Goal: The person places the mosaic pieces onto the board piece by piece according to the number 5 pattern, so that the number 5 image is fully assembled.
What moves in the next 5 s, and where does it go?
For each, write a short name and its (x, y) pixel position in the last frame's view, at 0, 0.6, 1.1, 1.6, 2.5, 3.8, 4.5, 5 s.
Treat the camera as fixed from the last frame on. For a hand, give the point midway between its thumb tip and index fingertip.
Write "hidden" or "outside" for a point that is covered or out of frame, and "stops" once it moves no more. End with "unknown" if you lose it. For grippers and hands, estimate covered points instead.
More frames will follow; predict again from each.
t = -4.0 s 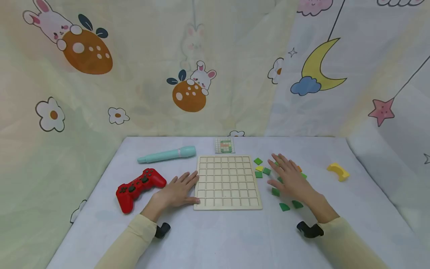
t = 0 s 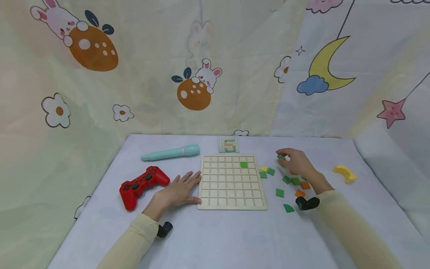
light green square tile: hidden (284, 163) (277, 162) (249, 160) (237, 165) stops
light green square tile: (296, 181) (296, 181) (296, 181) (296, 181) (296, 181) (296, 181) (296, 180) (286, 172)
right hand: (280, 157) (287, 164) (279, 160) (250, 159) (237, 164) (293, 174) (298, 181) (287, 171)

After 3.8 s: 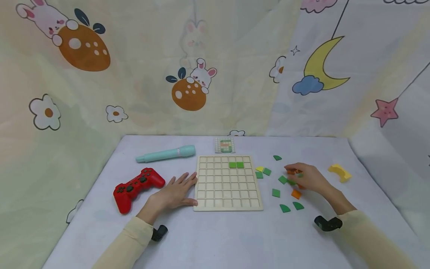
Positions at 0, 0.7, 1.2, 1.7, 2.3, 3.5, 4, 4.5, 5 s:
light green square tile: (292, 182) (291, 180) (282, 172) (240, 166) (225, 164) stops
right hand: (289, 173) (294, 180) (283, 171) (240, 164) (224, 163) (242, 157) (277, 152) (278, 156) (271, 156)

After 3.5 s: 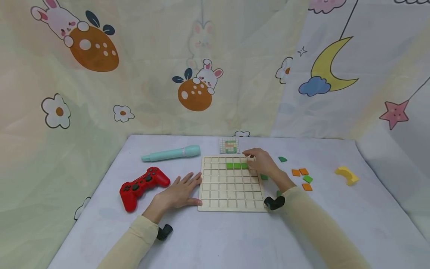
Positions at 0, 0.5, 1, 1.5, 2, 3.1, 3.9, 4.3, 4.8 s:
dark green quarter-circle tile: (282, 159) (282, 158) (282, 158) (275, 159) (241, 162) (222, 165) stops
right hand: (247, 157) (282, 154) (283, 158) (277, 158) (241, 161) (221, 165) (221, 166) (235, 162) (287, 162)

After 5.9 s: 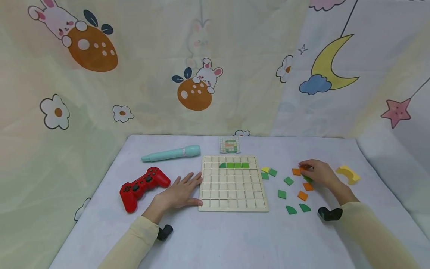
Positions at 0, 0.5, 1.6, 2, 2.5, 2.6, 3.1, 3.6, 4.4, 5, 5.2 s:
orange square tile: (303, 169) (289, 163) (223, 169) stops
orange square tile: (296, 172) (296, 172) (296, 172) (296, 172) (296, 172) (296, 172) (295, 171) (294, 171) (284, 168) (247, 171) (233, 175)
right hand: (303, 169) (289, 163) (220, 171) (220, 172) (219, 172) (221, 172) (267, 163) (295, 171) (285, 167) (247, 170) (233, 175)

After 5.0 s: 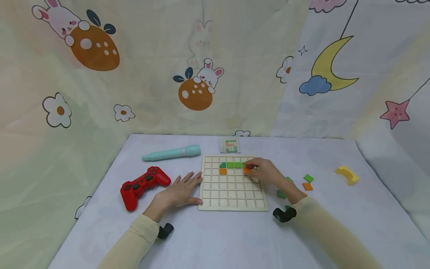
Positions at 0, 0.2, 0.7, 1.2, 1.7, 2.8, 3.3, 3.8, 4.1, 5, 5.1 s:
orange square tile: (247, 171) (234, 175) (223, 178) stops
orange square tile: (308, 186) (308, 186) (308, 186) (308, 186) (308, 186) (308, 186) (294, 179) (250, 176) (235, 179) (231, 179) (231, 178)
right hand: (247, 170) (233, 175) (222, 178) (226, 177) (258, 172) (310, 187) (295, 178) (249, 176) (233, 178) stops

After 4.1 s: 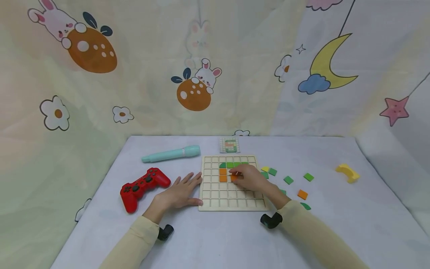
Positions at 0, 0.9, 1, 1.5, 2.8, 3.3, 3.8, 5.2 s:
orange square tile: (302, 194) (302, 194) (302, 194) (302, 194) (301, 191) (271, 179) (244, 177) (239, 178)
right hand: (233, 178) (230, 178) (233, 177) (270, 175) (304, 191) (273, 180) (244, 176) (241, 176)

